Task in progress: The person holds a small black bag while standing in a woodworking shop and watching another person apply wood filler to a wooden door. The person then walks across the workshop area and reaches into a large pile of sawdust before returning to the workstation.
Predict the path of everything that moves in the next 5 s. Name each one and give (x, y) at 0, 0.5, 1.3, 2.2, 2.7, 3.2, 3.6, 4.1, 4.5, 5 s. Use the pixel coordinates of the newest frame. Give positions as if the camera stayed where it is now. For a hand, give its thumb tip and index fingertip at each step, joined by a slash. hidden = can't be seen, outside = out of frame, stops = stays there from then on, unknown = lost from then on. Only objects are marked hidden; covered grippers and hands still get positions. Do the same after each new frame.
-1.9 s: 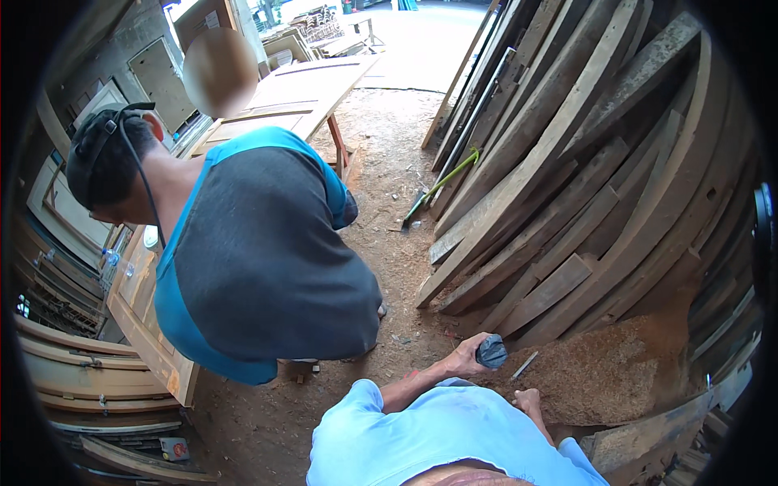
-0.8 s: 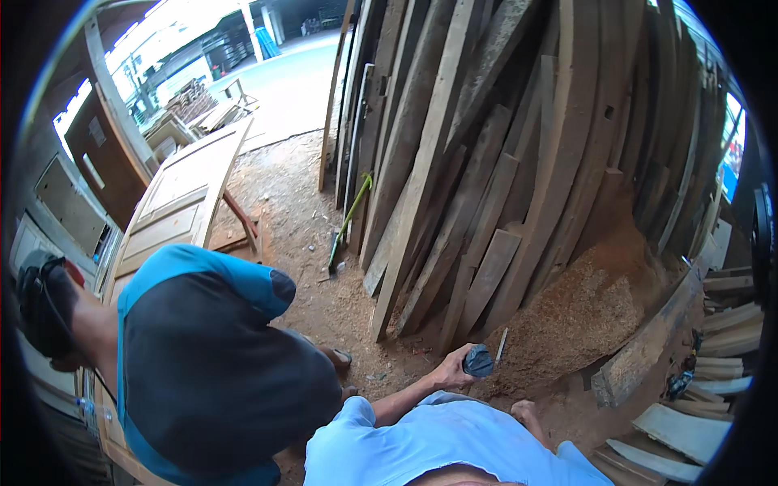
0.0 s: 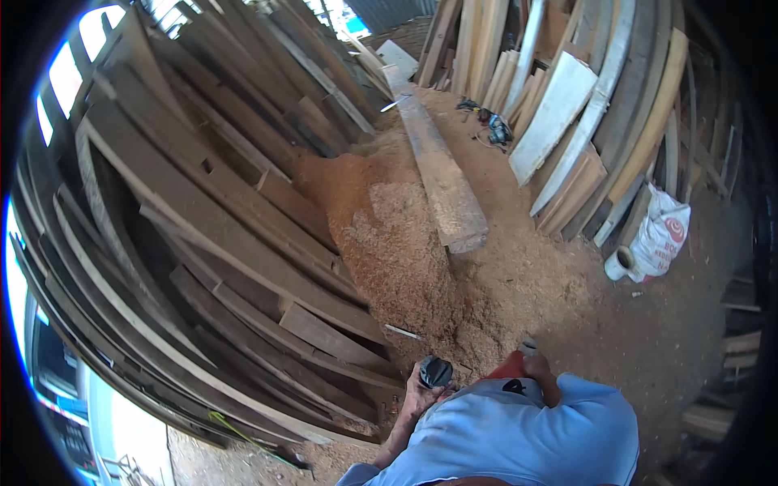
small black plastic bag: (435, 372) (482, 329) (587, 267) (600, 196) (602, 190) (613, 211) (608, 223) (608, 318) (618, 372) (595, 419)
left hand: (450, 382)/(433, 362) (498, 342)/(487, 319) (594, 284)/(589, 260) (604, 207)/(602, 191) (611, 200)/(604, 188) (620, 224)/(602, 206) (617, 234)/(587, 223) (616, 320)/(592, 321) (626, 364)/(594, 376) (607, 401)/(585, 420)
right hand: (522, 361)/(525, 362) (538, 356)/(538, 359) (589, 353)/(590, 357) (606, 288)/(606, 300) (616, 217)/(611, 223) (620, 215)/(606, 201) (620, 229)/(600, 215) (625, 321)/(600, 309) (633, 371)/(606, 375) (623, 381)/(617, 378)

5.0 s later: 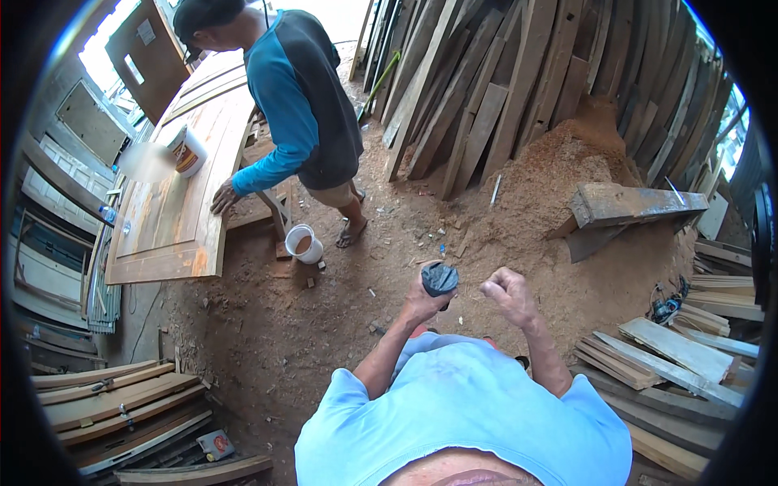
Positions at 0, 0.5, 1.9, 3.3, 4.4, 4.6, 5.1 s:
small black plastic bag: (439, 279) (448, 297) (382, 384) (207, 420) (165, 416) (154, 408) (126, 373)
left hand: (457, 292)/(442, 268) (464, 311)/(448, 282) (402, 379)/(365, 376) (208, 410)/(200, 419) (166, 411)/(161, 415) (156, 401)/(151, 406) (127, 364)/(124, 371)
right hand: (485, 287)/(487, 287) (483, 286)/(484, 297) (407, 351)/(394, 346) (264, 332)/(266, 328) (241, 309)/(243, 307) (233, 314)/(235, 312) (192, 322)/(197, 321)

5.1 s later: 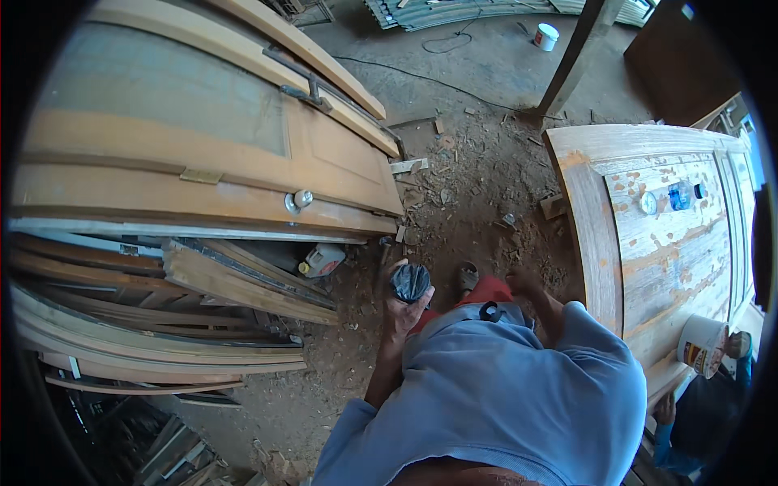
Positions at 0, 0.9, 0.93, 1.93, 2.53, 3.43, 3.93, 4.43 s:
small black plastic bag: (410, 282) (404, 135) (402, 129) (432, 35) outside outside outside outside
left hand: (432, 291)/(407, 263) (418, 147)/(406, 129) (417, 141)/(406, 123) (445, 37)/(433, 31) outside outside outside outside
right hand: (505, 281)/(506, 281) (482, 204)/(484, 206) (480, 200)/(481, 203) (500, 92)/(501, 95) (509, 87)/(511, 98) (527, 41)/(530, 46) (525, 53)/(527, 55) (515, 22)/(518, 26)

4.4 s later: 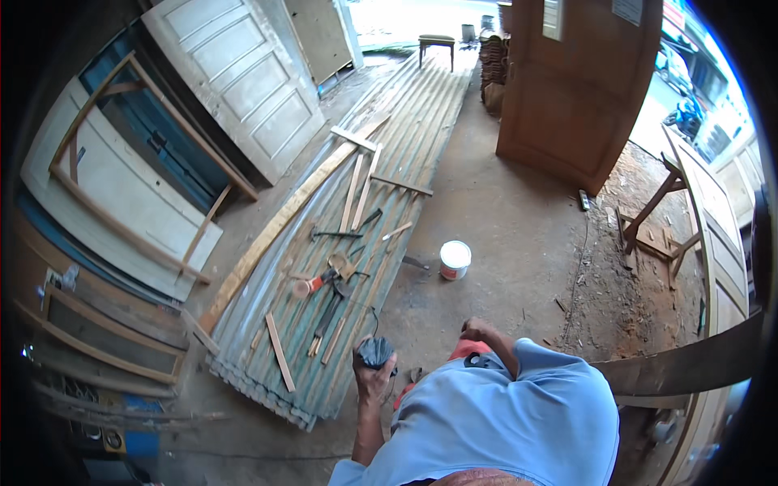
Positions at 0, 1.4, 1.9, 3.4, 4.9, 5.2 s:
small black plastic bag: (376, 352) (397, 319) (399, 313) (386, 427) outside outside
left hand: (395, 356)/(374, 339) (414, 310)/(389, 312) (416, 304)/(388, 306) (397, 413)/(370, 429) outside outside
right hand: (462, 338)/(465, 335) (460, 283)/(461, 281) (457, 282)/(458, 282) (408, 326)/(407, 324) (351, 430)/(349, 429) (348, 433)/(348, 434)

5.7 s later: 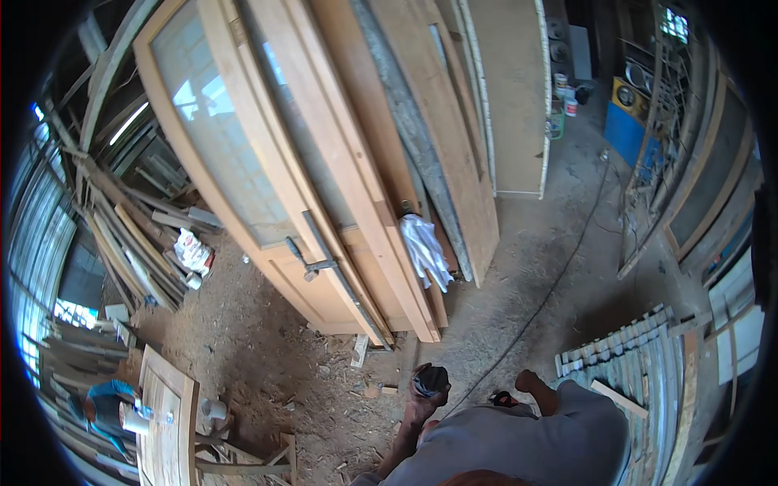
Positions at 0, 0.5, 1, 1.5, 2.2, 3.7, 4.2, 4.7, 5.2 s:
small black plastic bag: (430, 380) (362, 403) (305, 445) (283, 426) (236, 380) (176, 295) (171, 307) (160, 312) (160, 313)
left hand: (449, 387)/(432, 369) (378, 413)/(358, 395) (316, 445)/(302, 437) (292, 424)/(281, 419) (242, 374)/(235, 375) (180, 290)/(175, 294) (174, 302)/(170, 308) (162, 308)/(159, 311) (162, 310)/(158, 313)
right hand: (517, 384)/(520, 384) (469, 373)/(473, 373) (411, 394)/(415, 393) (406, 388)/(409, 386) (321, 362)/(324, 358) (247, 295)/(249, 293) (232, 302)/(235, 302) (195, 308)/(196, 309) (162, 306)/(160, 310)

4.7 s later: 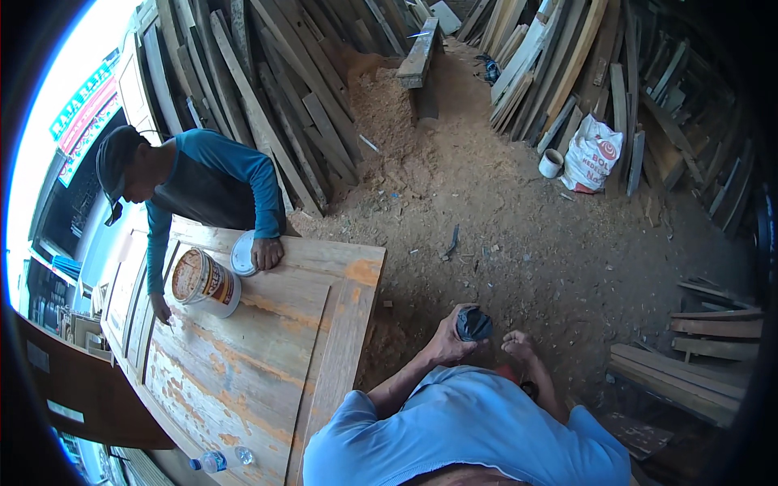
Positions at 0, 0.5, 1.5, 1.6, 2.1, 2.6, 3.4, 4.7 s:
small black plastic bag: (473, 324) (471, 317) (466, 326) (466, 324) (469, 331) (476, 321) (540, 279) (593, 214)
left hand: (485, 342)/(478, 308) (479, 336)/(472, 299) (467, 342)/(463, 303) (466, 342)/(461, 303) (474, 350)/(472, 314) (484, 346)/(488, 310) (544, 300)/(545, 268) (589, 223)/(600, 205)
right hand: (504, 348)/(505, 339) (494, 316)/(484, 296) (491, 300)/(478, 296) (489, 298)/(476, 295) (488, 301)/(482, 294) (491, 311)/(489, 315) (550, 268)/(550, 270) (598, 210)/(595, 211)

